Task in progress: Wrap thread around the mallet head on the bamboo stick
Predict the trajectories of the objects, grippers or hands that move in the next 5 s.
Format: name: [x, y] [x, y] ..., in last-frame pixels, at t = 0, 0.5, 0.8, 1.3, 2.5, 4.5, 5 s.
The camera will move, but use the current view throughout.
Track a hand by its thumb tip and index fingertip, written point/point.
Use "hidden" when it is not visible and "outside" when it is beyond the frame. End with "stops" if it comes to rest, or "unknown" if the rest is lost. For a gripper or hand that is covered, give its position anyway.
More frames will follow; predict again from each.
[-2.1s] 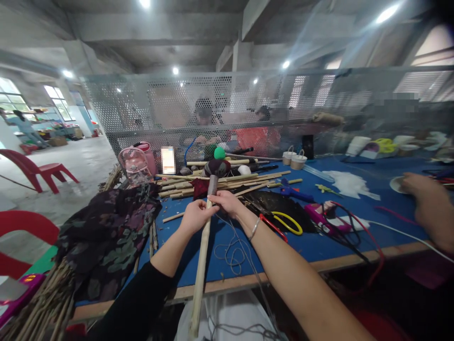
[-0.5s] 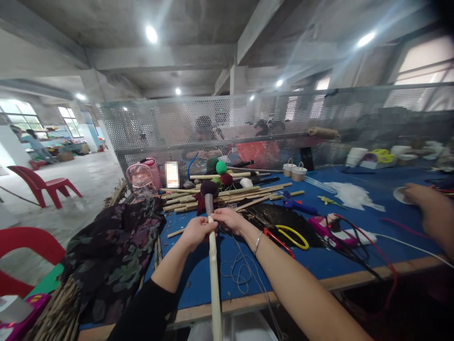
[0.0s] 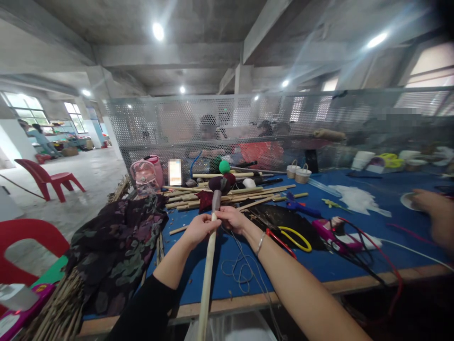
bamboo stick with yarn mallet head: [211, 251] [217, 253] [213, 254] [211, 250] [216, 256] [184, 247] [183, 248]
grey thread: [243, 265] [241, 262] [240, 262] [241, 262] [242, 263] hidden [237, 245]
left hand: [222, 220]/[217, 224] [220, 220]/[220, 225] [213, 214]/[219, 219] [213, 211]/[212, 214] [224, 221]/[217, 224] [196, 210]/[196, 211] [197, 212]/[197, 211]

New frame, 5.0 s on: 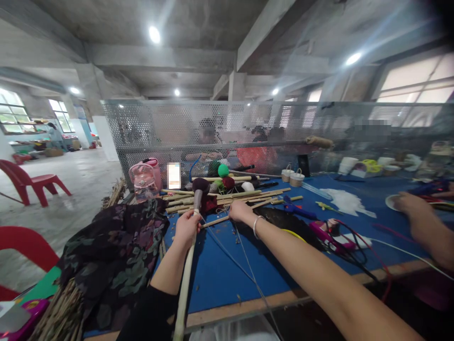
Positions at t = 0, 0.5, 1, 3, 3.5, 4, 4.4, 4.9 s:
bamboo stick with yarn mallet head: [189, 254] [189, 252] [189, 253] [193, 254] [197, 253] [197, 254] [197, 261] [197, 259]
grey thread: [241, 248] [255, 220] [247, 254] hidden [230, 261] [230, 264] [232, 273] [232, 273]
left hand: [202, 216]/[201, 216] [201, 216]/[200, 216] [201, 216]/[201, 216] [208, 218]/[207, 217] [213, 220]/[212, 218] [209, 222]/[209, 217] stops
right hand: [230, 215]/[231, 214] [231, 148]/[232, 151] [259, 206]/[262, 207] unknown

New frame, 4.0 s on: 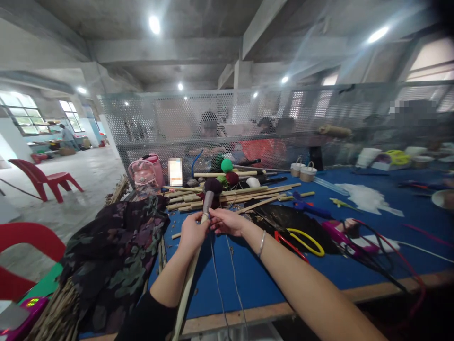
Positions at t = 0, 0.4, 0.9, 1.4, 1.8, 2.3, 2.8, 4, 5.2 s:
bamboo stick with yarn mallet head: [196, 255] [196, 262] [195, 261] [208, 255] [215, 249] [222, 252] [222, 256] [221, 257] [222, 264]
grey thread: [231, 267] [233, 276] [234, 277] [235, 275] [239, 267] [241, 271] [242, 269] [248, 269] [246, 268]
left hand: [209, 221]/[210, 216] [211, 223]/[211, 218] [212, 222]/[211, 217] [217, 213]/[217, 212] [226, 212]/[218, 217] [226, 213]/[227, 224] [230, 219]/[228, 225] [231, 222]/[224, 224] [228, 225]/[230, 228]
right hand: [208, 211]/[209, 217] [210, 222]/[213, 222] [214, 214]/[216, 217] [216, 206]/[217, 212] [221, 203]/[224, 209] [220, 207]/[223, 212] [224, 207]/[221, 210] [224, 209]/[229, 213] [221, 214]/[222, 218]

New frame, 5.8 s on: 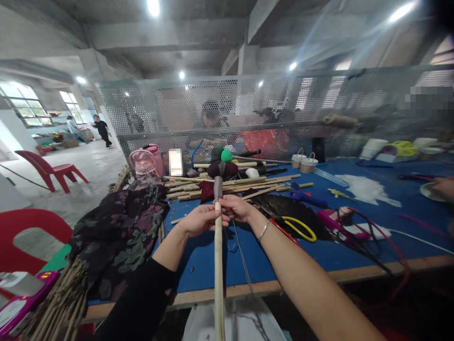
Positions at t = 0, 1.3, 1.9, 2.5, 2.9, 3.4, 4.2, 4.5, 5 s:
left hand: [223, 212]/[226, 214] [225, 213]/[226, 215] [223, 212]/[220, 216] [222, 212]/[216, 215] [222, 211]/[220, 217] [222, 213]/[223, 215] [223, 215]/[221, 219] [226, 217]/[216, 221] [225, 214]/[222, 217]

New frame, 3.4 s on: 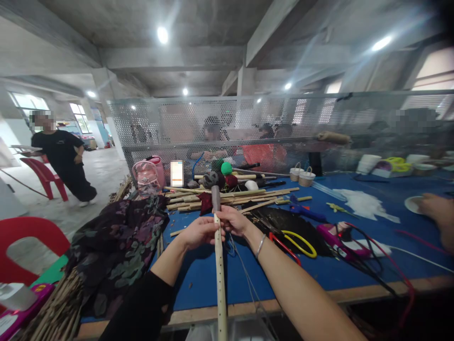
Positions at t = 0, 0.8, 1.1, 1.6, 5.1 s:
bamboo stick with yarn mallet head: [219, 256] [216, 256] [216, 256] [218, 258] [217, 235]

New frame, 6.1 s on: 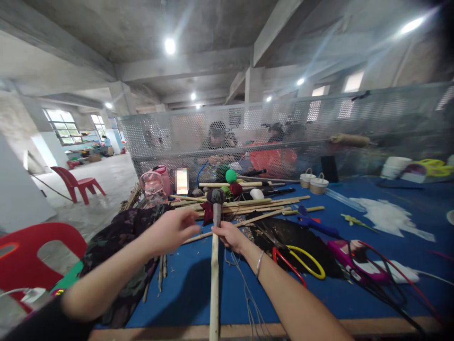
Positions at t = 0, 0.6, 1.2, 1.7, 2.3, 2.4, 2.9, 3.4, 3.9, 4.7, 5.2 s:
bamboo stick with yarn mallet head: [215, 260] [219, 264] [218, 272] [211, 270] [211, 266] [214, 267] [210, 269] [216, 269] stops
grey thread: [242, 279] [246, 286] [248, 289] [245, 285] [242, 284] stops
left hand: [199, 219]/[197, 214] [231, 235]/[224, 237] [226, 232]/[224, 234] [221, 228]/[223, 237] [217, 226]/[215, 230] [217, 227]/[219, 231] [221, 232]/[215, 231] [218, 228]/[222, 236] [223, 232]/[217, 234] [222, 231]/[220, 237] [223, 235]/[215, 241]
right hand: [210, 228]/[218, 230] [220, 220]/[224, 224] [218, 227]/[221, 230] [216, 225]/[219, 228] [215, 224]/[218, 228] [215, 225]/[218, 228] [214, 227]/[218, 229] [216, 224]/[218, 225] [215, 227]/[216, 229] [217, 226]/[215, 226] [214, 229]/[218, 230]

